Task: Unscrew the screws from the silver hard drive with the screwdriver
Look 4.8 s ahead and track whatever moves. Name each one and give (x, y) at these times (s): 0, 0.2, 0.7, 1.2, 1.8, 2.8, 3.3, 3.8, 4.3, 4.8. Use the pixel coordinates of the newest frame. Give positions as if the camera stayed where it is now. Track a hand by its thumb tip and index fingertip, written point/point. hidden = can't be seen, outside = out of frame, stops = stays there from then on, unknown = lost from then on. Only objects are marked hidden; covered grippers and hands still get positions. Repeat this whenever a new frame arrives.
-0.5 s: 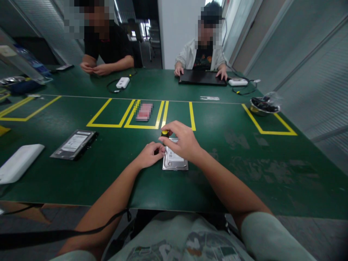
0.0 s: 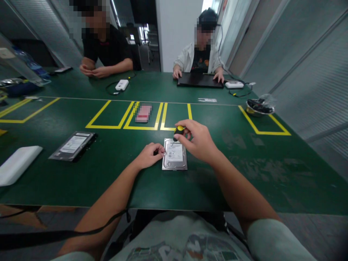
black and yellow screwdriver: (178, 133) (197, 139) (206, 149) (208, 148) (212, 146) stops
left hand: (163, 154)/(163, 154) (164, 155)/(164, 154) (164, 154)/(164, 152) (164, 154)/(164, 152) (164, 154)/(164, 152) (149, 148)/(147, 147) (98, 142)/(96, 142) (99, 141)/(96, 142) (104, 138)/(97, 140) (152, 142)/(150, 144)
right hand: (177, 136)/(176, 129) (194, 142)/(193, 138) (208, 161)/(203, 157) (202, 161)/(201, 155) (180, 175)/(181, 153) (178, 172)/(178, 155) (181, 173)/(178, 155) stops

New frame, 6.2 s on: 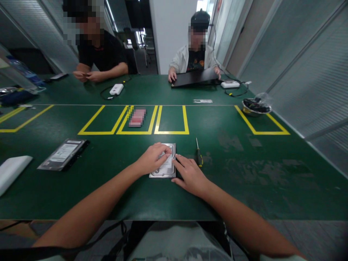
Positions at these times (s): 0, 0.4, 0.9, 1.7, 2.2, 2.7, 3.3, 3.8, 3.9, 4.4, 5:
black and yellow screwdriver: (198, 155) (198, 155) (198, 155) (198, 155) (198, 150) (201, 147) (191, 137) (182, 141) (182, 141) (181, 141) (179, 142)
left hand: (169, 154)/(170, 156) (174, 157)/(174, 158) (176, 157)/(175, 159) (173, 158)/(175, 158) (172, 175)/(173, 159) (170, 179)/(174, 159) (169, 181)/(173, 159) (169, 181)/(173, 159) (169, 182)/(173, 159) (169, 180)/(172, 160) (168, 178)/(172, 160)
right hand: (174, 180)/(172, 161) (179, 176)/(175, 158) (181, 170)/(177, 159) (184, 165)/(182, 158) (196, 161)/(198, 154) (201, 150)/(202, 145) (200, 134)/(199, 126) (186, 142)/(190, 129) (185, 142)/(190, 128) (184, 142)/(188, 130) (181, 144)/(186, 132)

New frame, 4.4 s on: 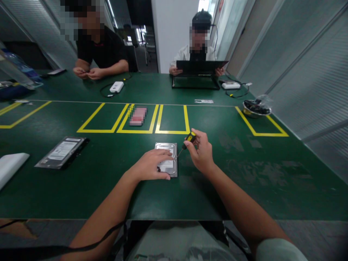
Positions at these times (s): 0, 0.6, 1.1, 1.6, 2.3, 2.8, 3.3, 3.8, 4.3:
black and yellow screwdriver: (188, 141) (187, 142) (186, 144) (186, 145) (181, 146) (180, 149) (180, 150) (184, 147) (180, 149)
left hand: (171, 179)/(174, 159) (170, 178)/(174, 160) (170, 177)/(173, 161) (170, 178)/(173, 161) (171, 177)/(173, 160) (171, 176)/(173, 160) (175, 161)/(176, 155) stops
right hand: (186, 142)/(191, 130) (184, 144)/(189, 132) (182, 148)/(186, 135) (184, 148)/(183, 138) (180, 145)/(177, 139) (184, 145)/(175, 144) (178, 150)/(173, 148) (179, 146)/(177, 146) (181, 144)/(172, 143)

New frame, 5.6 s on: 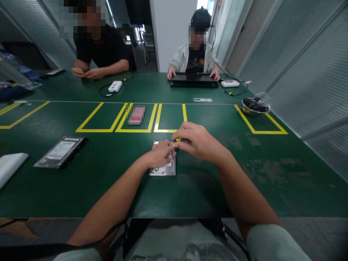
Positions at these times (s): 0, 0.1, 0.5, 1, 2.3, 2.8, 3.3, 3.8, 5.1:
black and yellow screwdriver: (177, 143) (176, 143) (177, 142) (176, 143) (177, 143) (178, 141) (177, 143) (177, 143) (186, 137)
left hand: (171, 159)/(173, 155) (171, 159)/(173, 155) (172, 159)/(174, 154) (172, 159)/(173, 156) (172, 159)/(174, 154) (172, 160)/(173, 156) (172, 159)/(174, 156) (172, 159)/(174, 156) (150, 177)/(153, 146)
right hand: (175, 142)/(172, 140) (176, 143)/(170, 141) (175, 143)/(172, 141) (180, 141)/(170, 140) (176, 145)/(174, 141) (178, 143)/(174, 140) (177, 141)/(173, 139) (181, 139)/(171, 137) (187, 140)/(183, 132)

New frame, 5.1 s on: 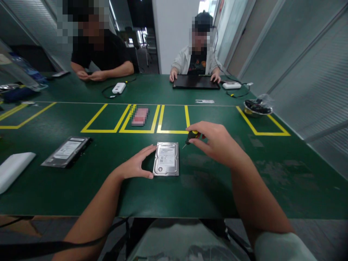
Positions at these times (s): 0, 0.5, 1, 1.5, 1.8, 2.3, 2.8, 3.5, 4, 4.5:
black and yellow screwdriver: (191, 137) (198, 147) (201, 151) (202, 151) (201, 150) (206, 155) stops
left hand: (154, 177)/(157, 147) (154, 175)/(157, 147) (157, 175)/(160, 147) (159, 175)/(160, 147) (159, 175)/(160, 147) (159, 174)/(162, 147) (159, 174)/(161, 148) (90, 153)/(89, 150) (83, 155)/(86, 152) (92, 152)/(89, 153)
right hand: (191, 140)/(187, 133) (202, 151)/(200, 150) (203, 158)/(203, 152) (205, 156)/(205, 152) (198, 153)/(201, 148) (172, 177)/(169, 166) (171, 174)/(167, 169) (174, 178)/(168, 169) stops

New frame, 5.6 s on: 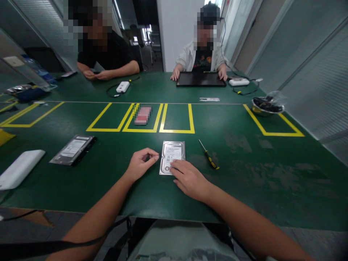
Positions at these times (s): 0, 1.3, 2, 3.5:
left hand: (158, 157)/(157, 156) (159, 167)/(157, 166) (161, 167)/(161, 167) (160, 174)/(161, 175)

